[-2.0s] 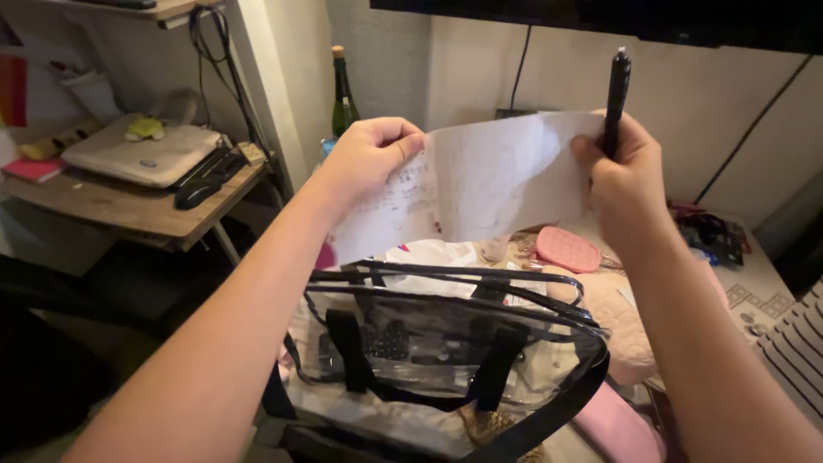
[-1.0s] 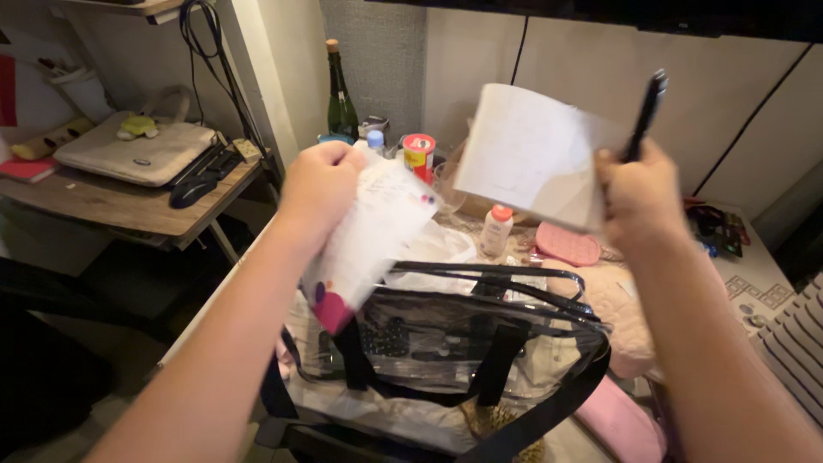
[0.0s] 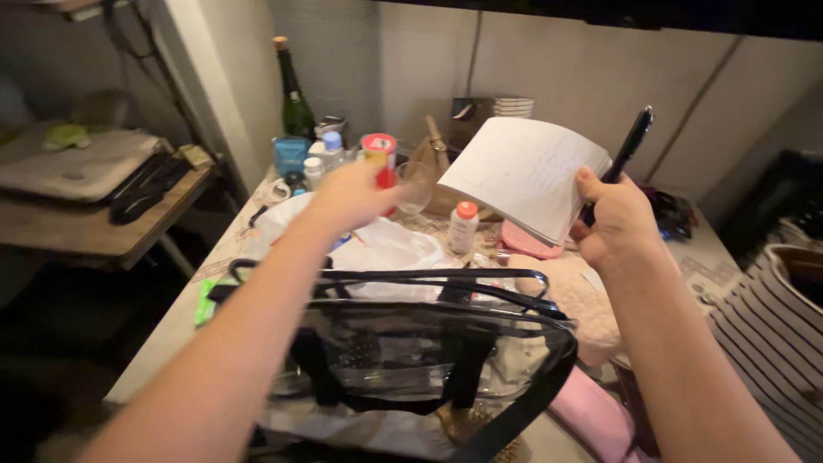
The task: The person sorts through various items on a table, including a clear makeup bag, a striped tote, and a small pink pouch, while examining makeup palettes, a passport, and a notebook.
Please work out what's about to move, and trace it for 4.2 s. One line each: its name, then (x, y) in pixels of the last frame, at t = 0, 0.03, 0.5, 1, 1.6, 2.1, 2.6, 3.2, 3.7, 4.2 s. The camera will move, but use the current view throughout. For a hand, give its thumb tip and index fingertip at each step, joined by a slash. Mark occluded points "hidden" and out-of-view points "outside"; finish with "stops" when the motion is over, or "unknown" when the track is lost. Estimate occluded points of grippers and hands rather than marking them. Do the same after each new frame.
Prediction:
white notepad with pink and purple circles: (525, 176) (520, 177) (478, 177) (467, 180) (462, 187) (443, 170) (432, 177) (366, 158) (421, 184) (450, 254)
black pen: (625, 152) (620, 150) (559, 140) (593, 139) (582, 120) (591, 141) (576, 150) (463, 89) (488, 78) (451, 90)
left hand: (404, 196)/(379, 187) (423, 193)/(391, 169) (475, 196)/(416, 139) (294, 145)/(363, 135) (370, 186)/(389, 188) (252, 181)/(366, 154) (393, 207)/(388, 177) (434, 203)/(415, 168) (320, 260)/(352, 196) (426, 231)/(424, 200)
right hand: (584, 171)/(586, 159) (576, 170)/(578, 158) (520, 163)/(516, 161) (551, 156)/(545, 158) (536, 148)/(530, 155) (553, 160)/(546, 162) (543, 171)/(538, 172) (467, 131)/(453, 116) (478, 113)/(465, 113) (447, 135)/(430, 143)

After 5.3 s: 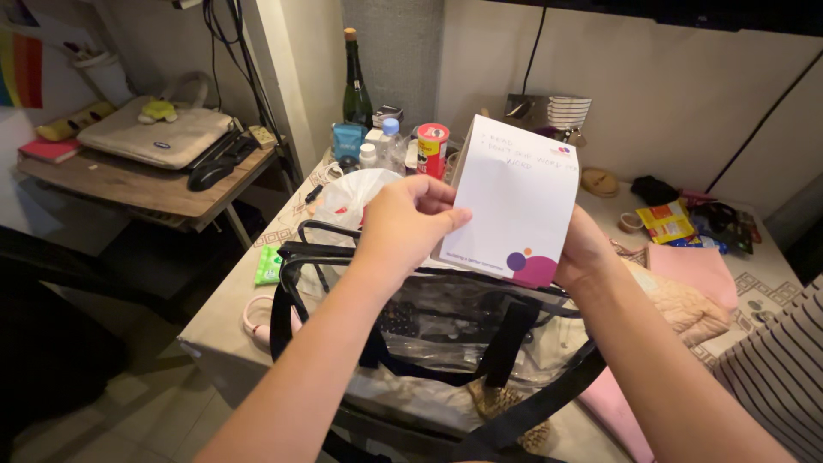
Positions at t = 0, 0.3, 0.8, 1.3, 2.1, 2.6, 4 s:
white notepad with pink and purple circles: (512, 202) (502, 212) (499, 227) (489, 223) (501, 222) (491, 243) (503, 259)
left hand: (465, 217)/(456, 203) (448, 222)/(437, 210) (417, 194)/(407, 194) (412, 154)/(401, 172) (428, 245)/(464, 198) (462, 205)/(449, 190) (453, 194)/(457, 176)
right hand: (537, 187)/(509, 190) (533, 196)/(511, 188) (527, 207)/(508, 193) (517, 212)/(500, 196) (526, 203)/(498, 197) (517, 206)/(491, 206) (519, 230)/(499, 229)

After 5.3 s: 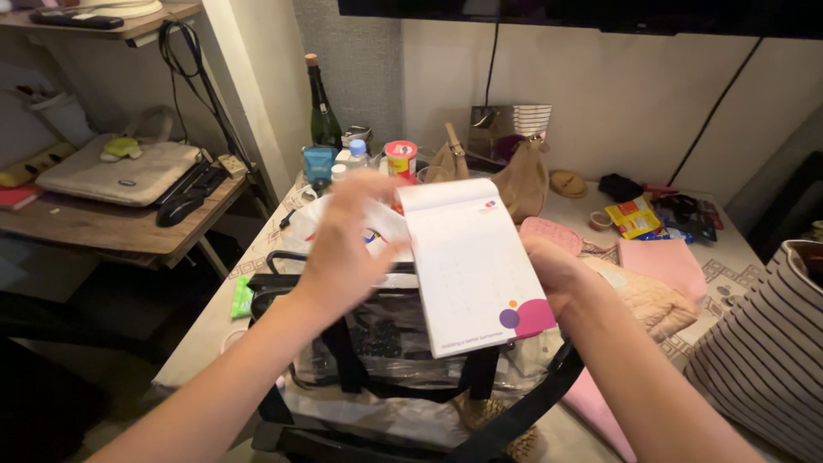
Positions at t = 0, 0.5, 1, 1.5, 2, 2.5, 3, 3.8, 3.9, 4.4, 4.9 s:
white notepad with pink and purple circles: (475, 266) (475, 281) (473, 301) (467, 291) (504, 269) (542, 278) (512, 264) (570, 252) (574, 251) (707, 208) (578, 239)
black pen: hidden hidden hidden hidden (500, 212) (510, 205) (486, 202) (604, 172) (613, 171) hidden hidden
bunch of written notepad sheets: hidden hidden (444, 185) (421, 158) (424, 227) (421, 267) (404, 280) (391, 229) (393, 245) hidden hidden
left hand: (415, 238)/(396, 196) (424, 270)/(420, 252) (425, 253)/(423, 213) (329, 183)/(327, 180) (459, 253)/(460, 185) (474, 208)/(468, 196) (435, 193)/(434, 204) (430, 204)/(423, 198) (426, 226)/(423, 222) (443, 256)/(446, 242) (559, 312)/(549, 180)
right hand: (489, 245)/(468, 251) (490, 250)/(462, 251) (481, 259)/(460, 262) (478, 253)/(459, 250) (504, 258)/(486, 223) (515, 232)/(506, 214) (491, 217)/(495, 202) (582, 198)/(583, 197) (595, 197)/(592, 198) (699, 146)/(680, 154) (601, 195)/(538, 177)

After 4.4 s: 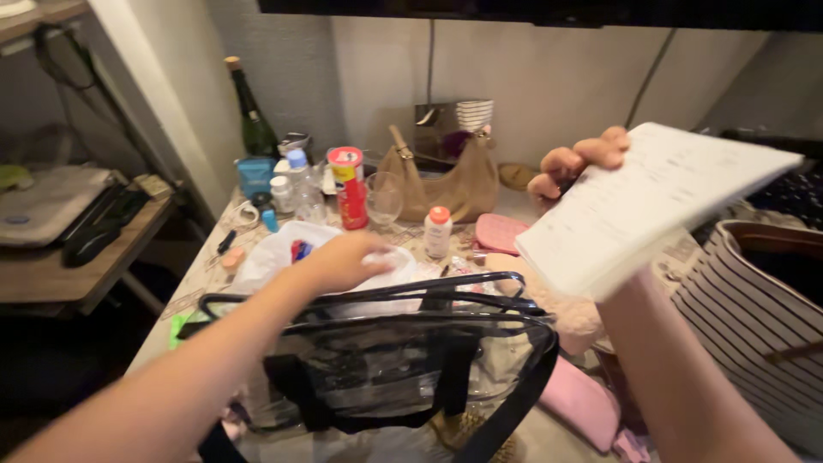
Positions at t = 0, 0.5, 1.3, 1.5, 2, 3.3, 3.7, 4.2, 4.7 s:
white notepad with pink and purple circles: (649, 206) (532, 248) (474, 215) (475, 217) (475, 262) (493, 296) (476, 308) (482, 275) (512, 247)
black pen: hidden hidden hidden hidden hidden hidden hidden (543, 193) (602, 185)
bunch of written notepad sheets: hidden hidden hidden hidden (437, 232) (386, 195) (367, 201) (333, 199) hidden
left hand: (394, 268)/(396, 252) (522, 330)/(497, 193) (477, 295)/(479, 254) (473, 279)/(471, 260) (387, 238)/(405, 242) (348, 164)/(365, 174) (307, 150)/(322, 162) (256, 193)/(263, 201) (366, 266)/(370, 248)
right hand: (636, 144)/(621, 154) (547, 198)/(483, 182) (540, 185)/(458, 179) (554, 185)/(452, 175) (508, 219)/(468, 217) (502, 233)/(473, 239) (495, 228)/(456, 254) (506, 220)/(511, 223) (556, 196)/(543, 195)

